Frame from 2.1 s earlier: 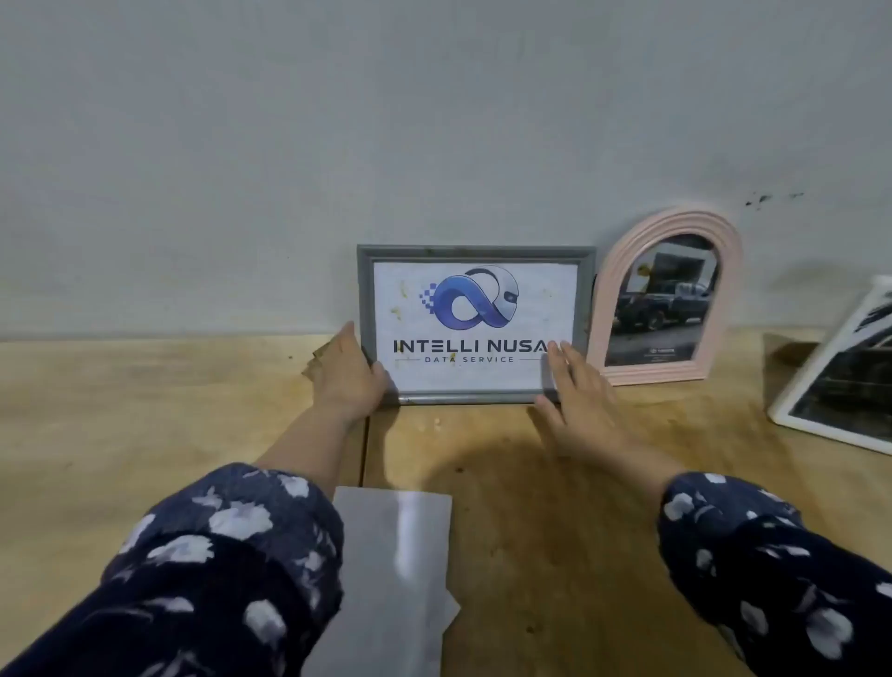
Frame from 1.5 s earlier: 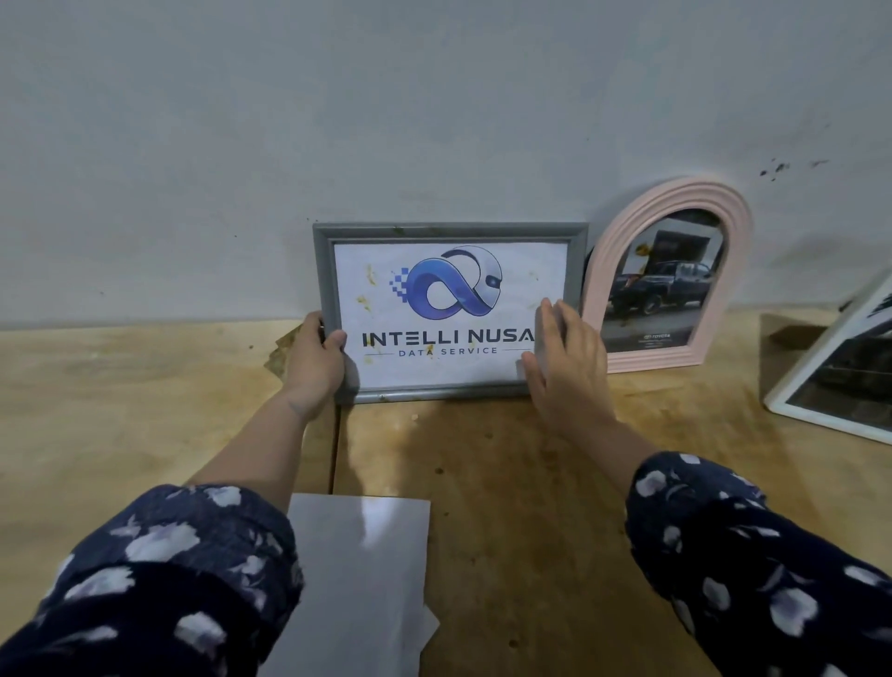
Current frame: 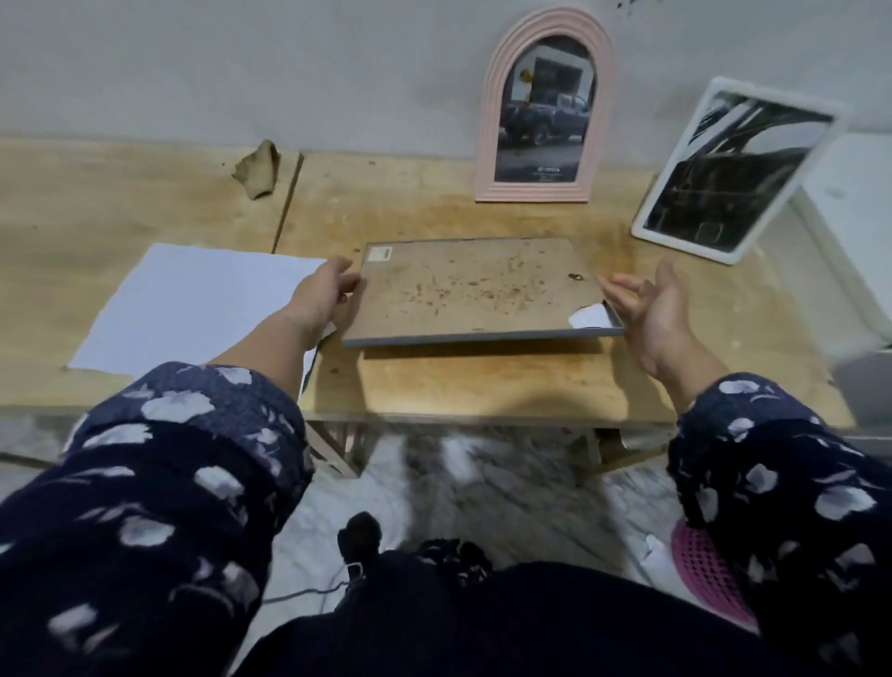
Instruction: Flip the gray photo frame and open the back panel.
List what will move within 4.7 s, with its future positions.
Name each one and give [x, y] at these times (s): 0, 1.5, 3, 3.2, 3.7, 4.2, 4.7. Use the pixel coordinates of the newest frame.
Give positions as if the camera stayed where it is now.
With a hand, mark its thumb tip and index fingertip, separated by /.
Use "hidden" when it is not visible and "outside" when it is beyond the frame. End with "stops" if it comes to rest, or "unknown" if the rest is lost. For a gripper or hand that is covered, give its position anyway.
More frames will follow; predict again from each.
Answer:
gray photo frame: [478, 295] [480, 330] [477, 326] [478, 330] [480, 332] [483, 327] [478, 324]
brown speckled back panel: [477, 289] [475, 327] [473, 323] [473, 327] [475, 330] [479, 323] [476, 320]
left hand: [348, 262]/[371, 283] [570, 357]/[553, 318] [579, 347]/[562, 326] [576, 348]/[561, 328] [580, 380]/[553, 330] [486, 385]/[470, 325] [473, 373]/[463, 326]
right hand: [665, 255]/[606, 278] [600, 376]/[599, 359] [613, 373]/[594, 349] [610, 363]/[584, 348] [596, 353]/[605, 369] [586, 350]/[577, 352] [517, 360]/[529, 318]

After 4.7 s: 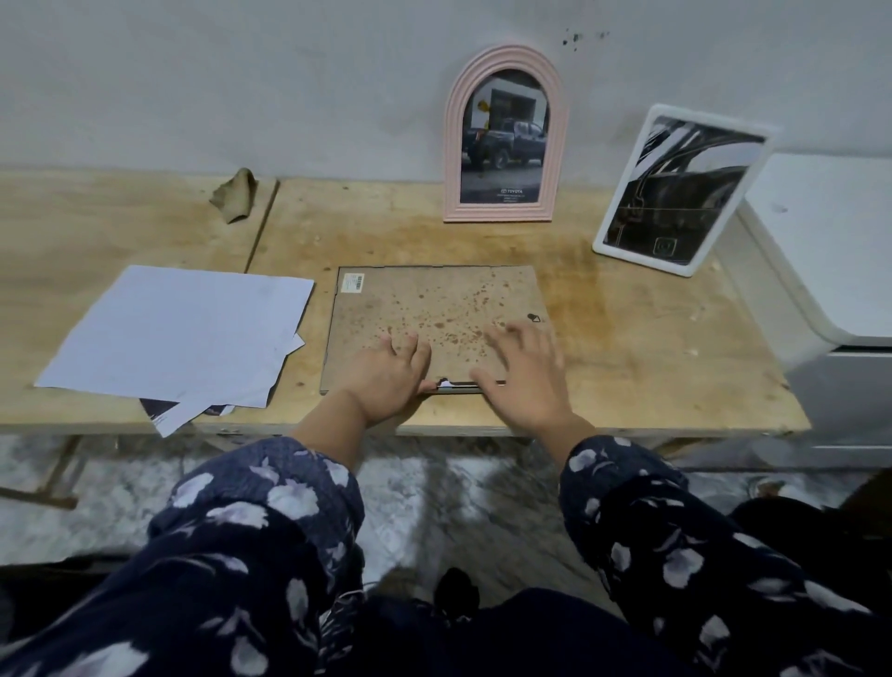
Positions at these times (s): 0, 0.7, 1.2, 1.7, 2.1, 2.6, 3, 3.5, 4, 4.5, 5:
left hand: [436, 377]/[426, 332] [417, 374]/[394, 358] [358, 379]/[329, 352] [341, 366]/[318, 349] [359, 379]/[320, 349] [361, 381]/[324, 354] [360, 380]/[323, 355] [374, 383]/[322, 355] [383, 381]/[321, 355] [392, 380]/[322, 352] [382, 371]/[336, 347]
right hand: [476, 362]/[488, 323] [432, 372]/[419, 337] [438, 373]/[417, 341] [394, 390]/[383, 346] [408, 389]/[397, 345] [441, 393]/[422, 350] [439, 381]/[431, 338] [473, 388]/[461, 339] [509, 362]/[471, 347] [527, 359]/[491, 330] [497, 376]/[474, 348]

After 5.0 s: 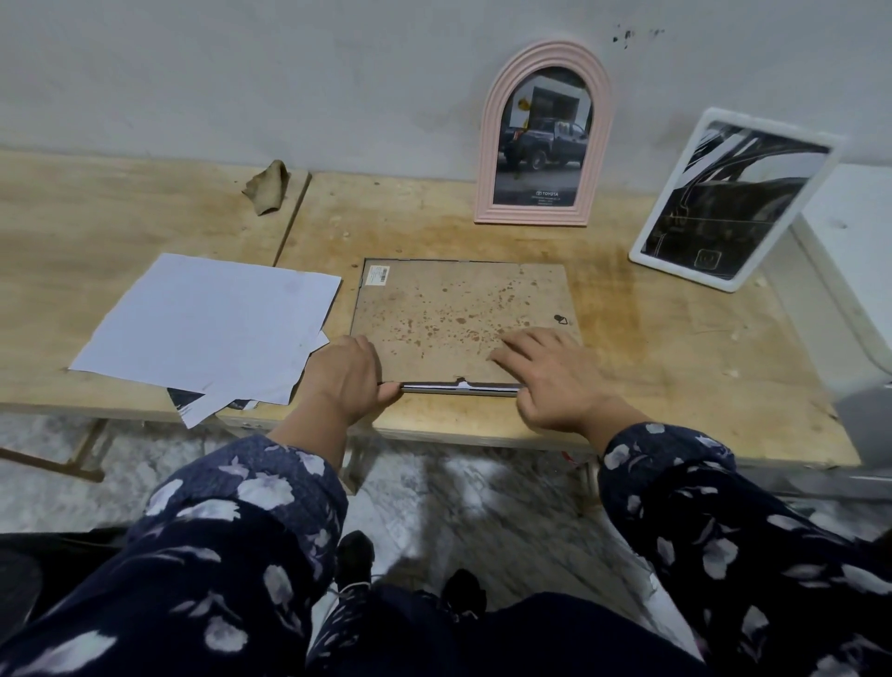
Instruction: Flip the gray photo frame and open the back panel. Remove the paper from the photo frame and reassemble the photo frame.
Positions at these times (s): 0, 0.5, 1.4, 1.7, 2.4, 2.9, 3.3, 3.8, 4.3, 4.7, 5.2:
brown speckled back panel: [466, 321] [468, 319] [456, 307] [460, 306] [624, 338] [693, 389] [682, 382] [710, 381] stops
white sheet with blue logo: hidden hidden [456, 344] [456, 344] [456, 344] [456, 344] [456, 344] [456, 344] [451, 304] [444, 303] [442, 297]
left hand: [401, 373]/[356, 345] [398, 370]/[348, 344] [338, 326]/[350, 296] [338, 323]/[349, 292] [529, 334]/[538, 291] [612, 347]/[626, 317] [611, 357]/[618, 325] [491, 314]/[488, 284] [396, 327]/[371, 311] [397, 331]/[374, 316] [399, 328]/[373, 304]
right hand: [521, 385]/[498, 355] [440, 373]/[407, 334] [510, 312]/[521, 283] [572, 330]/[559, 326] [779, 409]/[757, 390] [812, 486]/[823, 482] [761, 470]/[799, 470] [618, 359]/[611, 339] [519, 341]/[556, 337] [516, 344]/[553, 338] [526, 317]/[527, 318]

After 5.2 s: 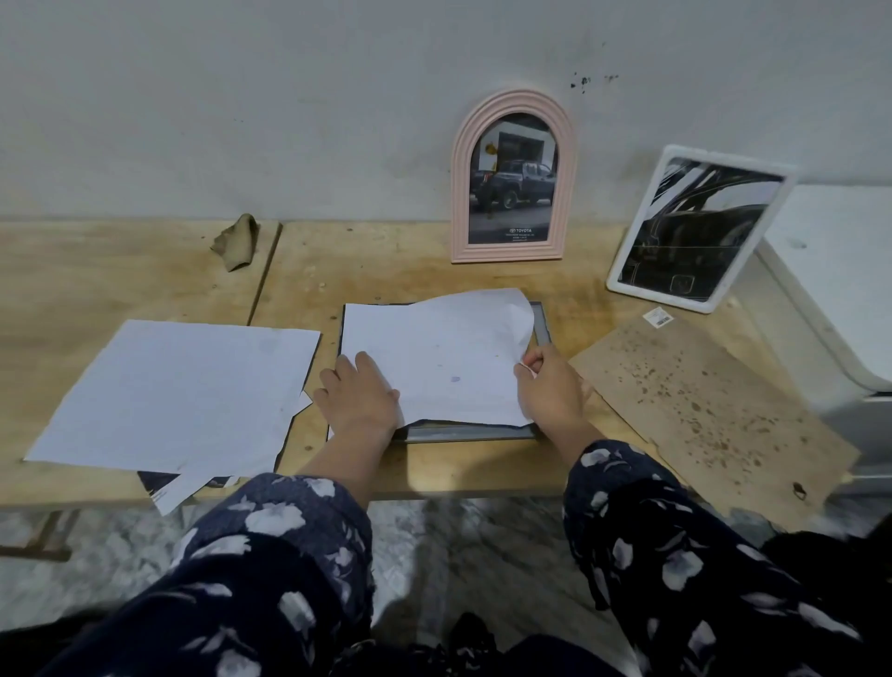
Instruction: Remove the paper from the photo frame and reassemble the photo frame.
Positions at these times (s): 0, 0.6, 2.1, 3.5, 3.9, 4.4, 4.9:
white sheet with blue logo: [439, 362] [442, 320] [63, 298] [79, 308] stops
dark logo print with white back: [181, 396] [181, 396] [181, 396] [211, 349] [331, 338] [450, 373] [450, 369]
left hand: [391, 384]/[362, 360] [343, 340]/[323, 342] outside [81, 325]/[100, 320] [209, 312]/[229, 303] [356, 367]/[352, 347] [377, 384]/[353, 354]
right hand: [521, 362]/[522, 363] [543, 304]/[551, 294] [184, 291]/[178, 267] [312, 282]/[327, 261] [435, 313]/[431, 290] [533, 350]/[535, 315] [506, 366]/[516, 335]

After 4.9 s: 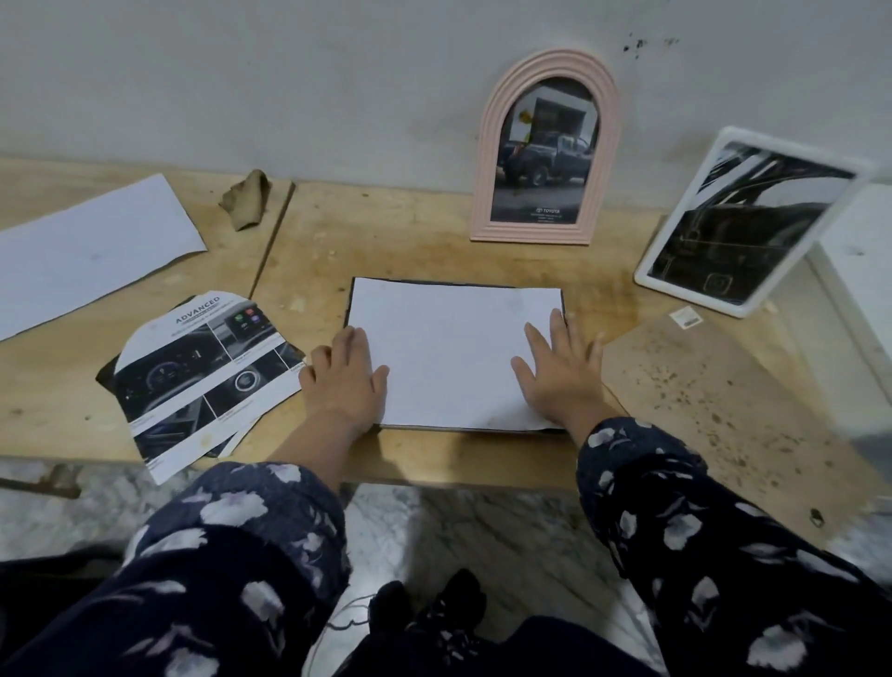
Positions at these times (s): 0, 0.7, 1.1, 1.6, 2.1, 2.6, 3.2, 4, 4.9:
brown speckled back panel: [732, 419] [732, 419] [709, 416] [696, 424] [617, 357] [467, 350] [452, 355] stops
left hand: [380, 364]/[358, 330] [440, 348]/[428, 316] [608, 369]/[599, 347] [652, 354]/[620, 328] [530, 305]/[504, 308] [355, 338]/[337, 347] [351, 352]/[328, 355] [407, 384]/[344, 333] [494, 395]/[490, 341]
right hand: [518, 356]/[531, 323] [613, 388]/[628, 369] [799, 506]/[821, 500] [797, 504]/[851, 503] [740, 397]/[777, 395] [569, 342]/[594, 332] [554, 345]/[564, 327] [531, 379]/[559, 332] [575, 399]/[571, 358]

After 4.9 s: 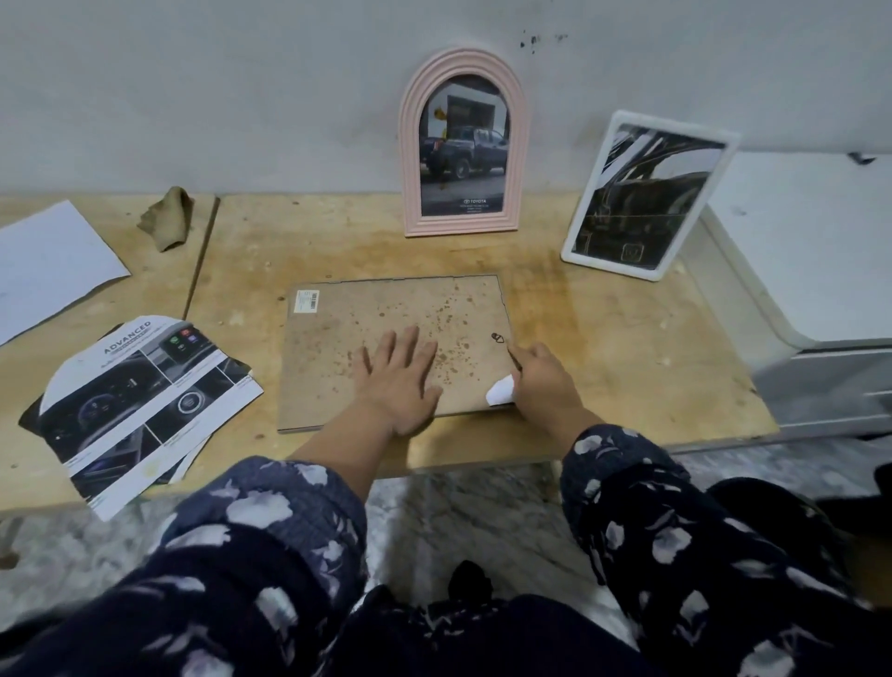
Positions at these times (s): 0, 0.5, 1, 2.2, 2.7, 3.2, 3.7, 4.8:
gray photo frame: [400, 350] [400, 350] [400, 350] [400, 350] [400, 350] [400, 350] [401, 349] [390, 314]
left hand: [442, 380]/[433, 330] [454, 383]/[451, 335] [353, 400]/[329, 340] [356, 404]/[334, 337] [335, 402]/[301, 344] [336, 400]/[300, 346] [310, 368]/[282, 356] [219, 270]/[275, 306]
right hand: [518, 374]/[511, 336] [523, 376]/[507, 344] [405, 394]/[402, 345] [449, 405]/[421, 346] [399, 375]/[350, 342] [376, 402]/[341, 353] [504, 357]/[530, 343] [547, 261]/[502, 289]

